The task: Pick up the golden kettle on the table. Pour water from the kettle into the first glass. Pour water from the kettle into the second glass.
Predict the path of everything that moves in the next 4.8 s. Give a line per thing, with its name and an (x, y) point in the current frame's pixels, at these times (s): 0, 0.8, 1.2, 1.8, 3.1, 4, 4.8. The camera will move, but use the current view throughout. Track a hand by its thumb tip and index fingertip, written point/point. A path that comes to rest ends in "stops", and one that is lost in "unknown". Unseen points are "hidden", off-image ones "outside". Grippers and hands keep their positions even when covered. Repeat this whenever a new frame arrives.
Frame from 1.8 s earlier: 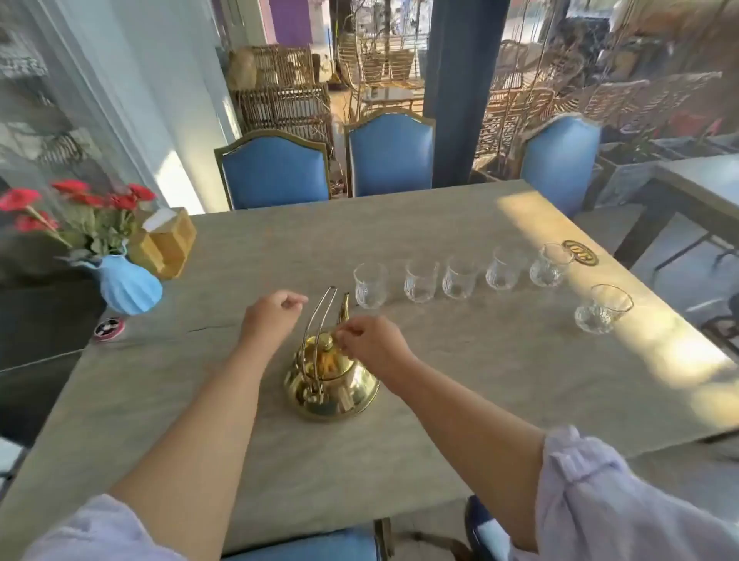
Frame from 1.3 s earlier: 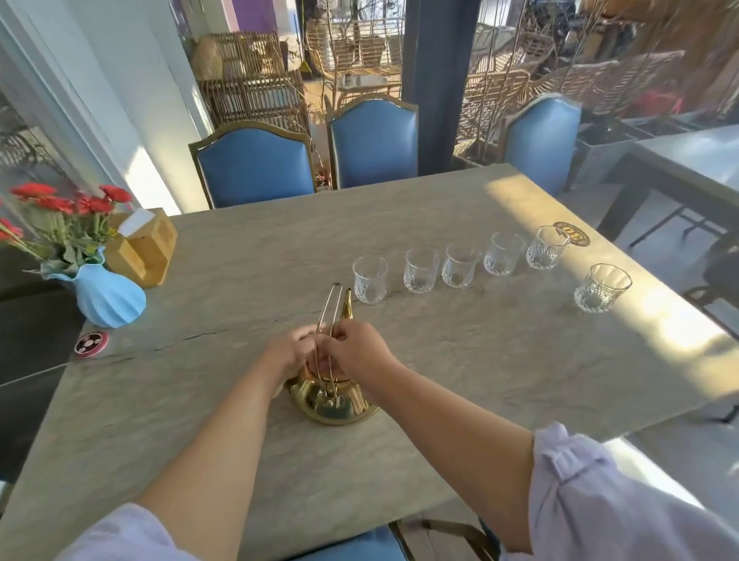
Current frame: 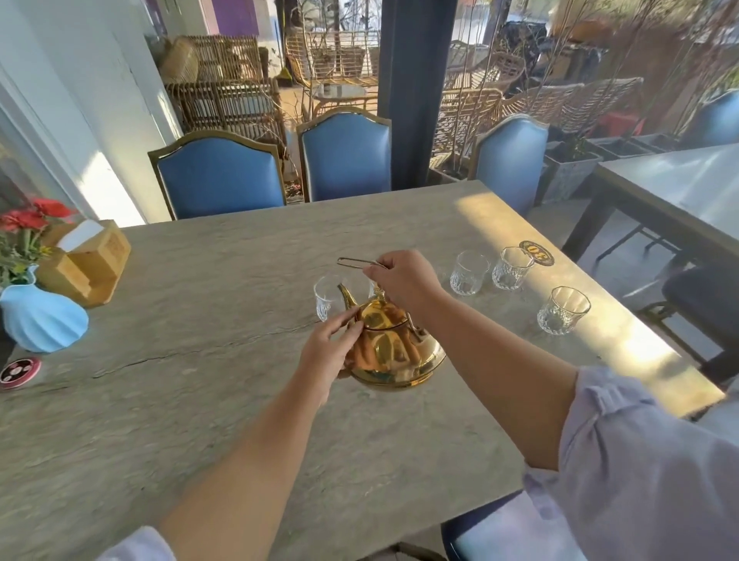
golden kettle: (391, 344) (389, 339) (392, 339) (393, 338) (393, 336) (393, 348) (449, 330)
left hand: (365, 321)/(364, 306) (357, 316)/(356, 299) (358, 320)/(360, 303) (363, 317)/(364, 302) (361, 314)/(362, 300) (381, 320)/(374, 302) (422, 304)/(420, 292)
right hand: (364, 266)/(376, 285) (357, 261)/(376, 276) (359, 262)/(377, 276) (357, 260)/(376, 275) (354, 256)/(366, 269) (386, 272)/(390, 292) (426, 249)/(439, 266)

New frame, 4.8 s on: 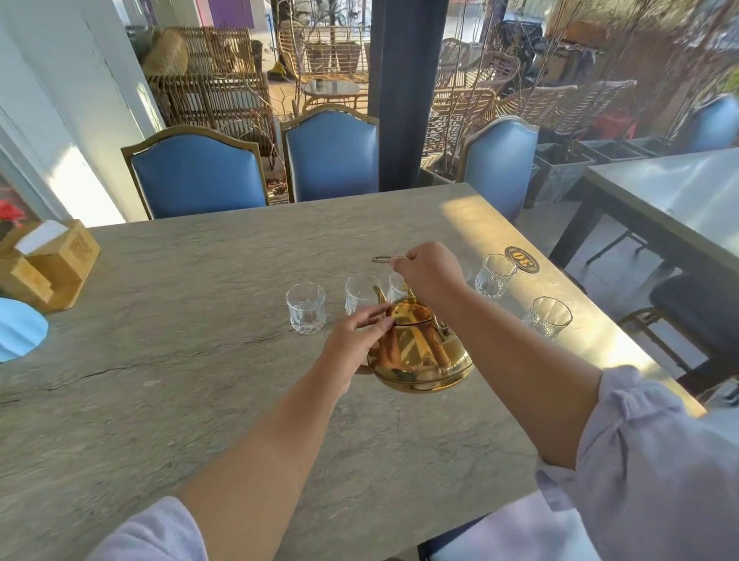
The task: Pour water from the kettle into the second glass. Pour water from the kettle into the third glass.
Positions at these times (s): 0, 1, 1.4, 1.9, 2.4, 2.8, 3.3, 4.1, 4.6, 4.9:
golden kettle: (418, 347) (421, 340) (422, 338) (421, 339) (421, 337) (423, 336) (426, 343) (481, 336) (480, 328) (480, 325)
left hand: (393, 317)/(392, 303) (393, 314)/(393, 304) (392, 311)/(392, 302) (391, 312)/(392, 301) (392, 312)/(392, 301) (392, 310)/(392, 300) (398, 317)/(395, 302) (460, 322)/(462, 291) (453, 313)/(450, 290) (453, 311)/(450, 289)
right hand: (397, 259)/(410, 278) (387, 254)/(405, 269) (386, 252)/(400, 266) (382, 253)/(397, 263) (383, 253)/(397, 264) (382, 251)/(397, 264) (398, 260)/(418, 280) (467, 259)/(461, 245) (452, 249)/(445, 251) (446, 242)/(442, 252)

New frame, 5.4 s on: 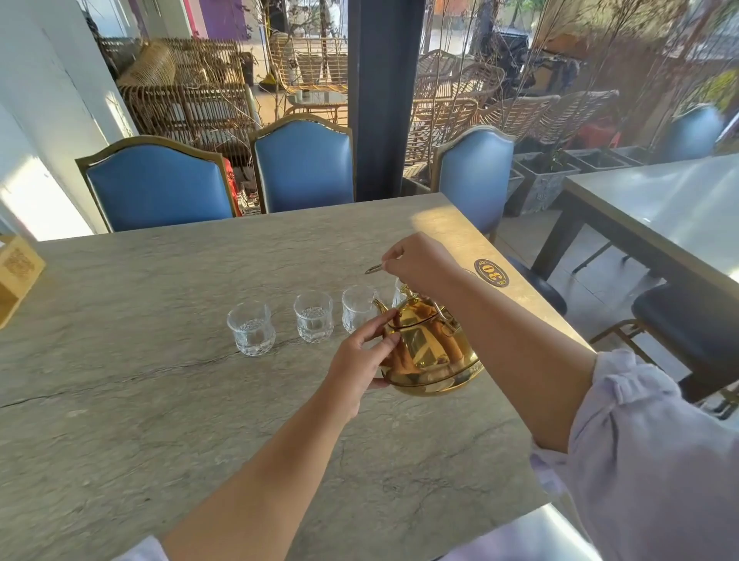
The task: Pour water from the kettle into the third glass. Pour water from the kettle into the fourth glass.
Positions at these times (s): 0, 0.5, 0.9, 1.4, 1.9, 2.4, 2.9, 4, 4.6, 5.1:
golden kettle: (428, 347) (428, 350) (426, 349) (426, 353) (421, 362) (453, 357) (475, 338) (470, 336) stops
left hand: (399, 332)/(398, 308) (398, 333)/(399, 310) (397, 332)/(398, 308) (398, 337)/(398, 313) (398, 345)/(398, 315) (429, 334)/(435, 307) (446, 314)/(451, 290) (440, 315)/(445, 295) (437, 313)/(443, 294) (435, 313)/(439, 294)
right hand: (391, 260)/(387, 267) (395, 261)/(390, 270) (392, 262)/(389, 270) (394, 260)/(393, 272) (403, 273)/(397, 266) (445, 268)/(439, 259) (458, 249)/(449, 253) (452, 251)/(444, 255) (447, 250)/(442, 254) (446, 249)/(441, 255)

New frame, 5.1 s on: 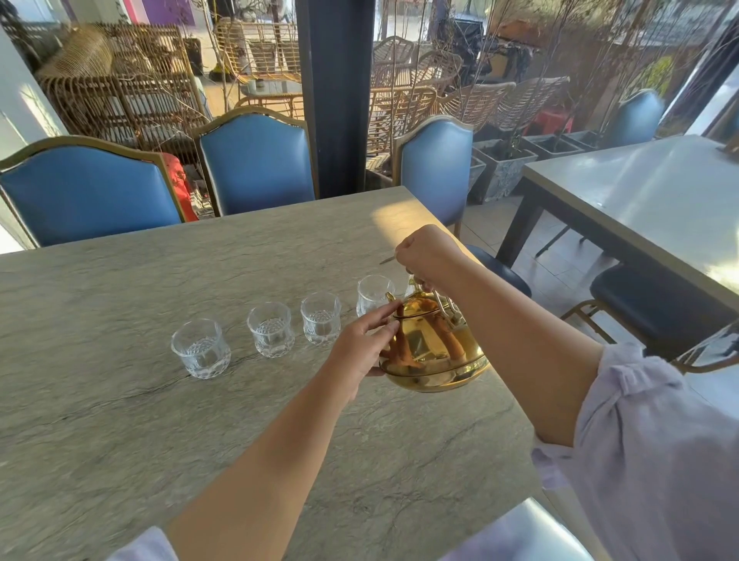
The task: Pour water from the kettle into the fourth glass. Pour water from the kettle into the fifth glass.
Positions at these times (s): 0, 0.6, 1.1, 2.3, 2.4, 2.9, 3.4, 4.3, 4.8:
golden kettle: (431, 341) (426, 348) (433, 360) (477, 318) (478, 315) (491, 313) (498, 313) (507, 317) (506, 315)
left hand: (397, 321)/(401, 300) (393, 321)/(401, 297) (411, 331)/(425, 308) (446, 289)/(453, 269) (446, 287)/(453, 267) (458, 290)/(461, 266) (463, 292)/(465, 267) (476, 296)/(473, 274) (473, 297)/(473, 274)
right hand: (405, 252)/(401, 257) (413, 257)/(407, 263) (443, 267)/(439, 257) (467, 228)/(460, 235) (465, 225)/(460, 232) (472, 227)/(469, 236) (478, 227)/(474, 237) (473, 229)/(471, 236) (472, 228)/(470, 237)

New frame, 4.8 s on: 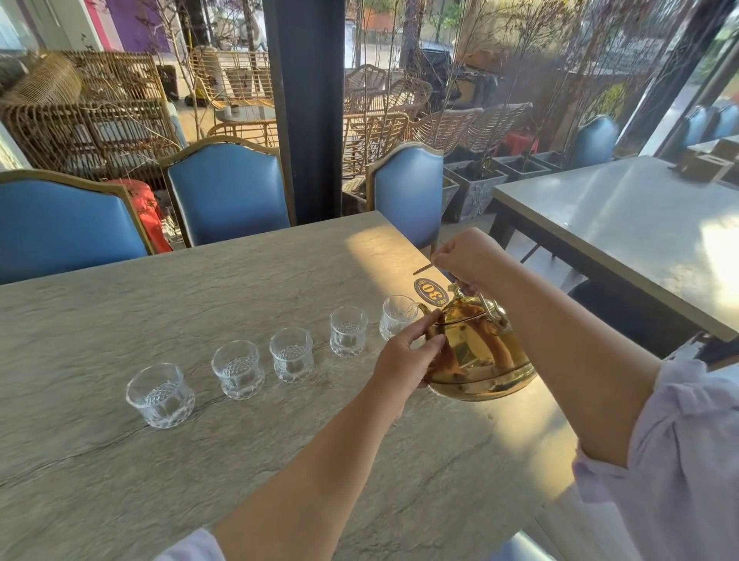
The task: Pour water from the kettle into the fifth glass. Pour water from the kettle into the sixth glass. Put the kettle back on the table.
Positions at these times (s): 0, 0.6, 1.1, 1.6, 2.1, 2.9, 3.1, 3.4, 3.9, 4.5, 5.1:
golden kettle: (477, 348) (475, 362) (519, 415) (539, 446) (531, 441) (529, 439) (530, 437) (532, 438) (528, 438) (509, 459) (447, 486)
left hand: (443, 332)/(442, 307) (443, 342)/(448, 314) (492, 394)/(496, 359) (516, 424)/(510, 389) (500, 421)/(500, 388) (501, 417)/(499, 384) (500, 417)/(498, 384) (501, 417)/(499, 383) (499, 418)/(496, 385) (485, 431)/(492, 400) (415, 442)/(418, 414)
right hand: (439, 260)/(439, 269) (461, 267)/(452, 267) (505, 306)/(499, 298) (504, 329)/(498, 328) (489, 328)/(492, 326) (481, 327)/(487, 323) (482, 327)/(488, 321) (484, 326)/(485, 317) (483, 327)/(488, 332) (505, 346)/(500, 338) (462, 392)/(458, 419)

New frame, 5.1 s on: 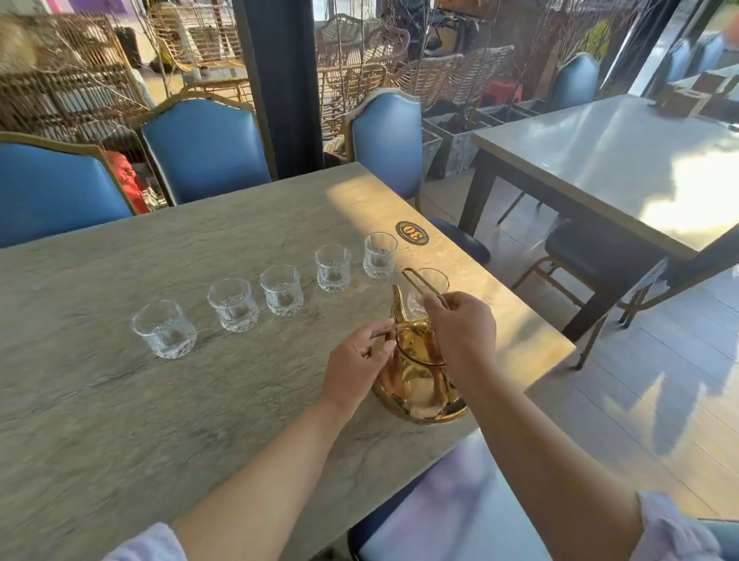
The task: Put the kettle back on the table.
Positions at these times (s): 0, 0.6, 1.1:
golden kettle: (420, 371) (229, 412) (161, 436)
left hand: (392, 342)/(395, 320) (218, 379)/(215, 360) (141, 408)/(137, 390)
right hand: (429, 291)/(428, 317) (216, 336)/(227, 354) (116, 388)/(130, 405)

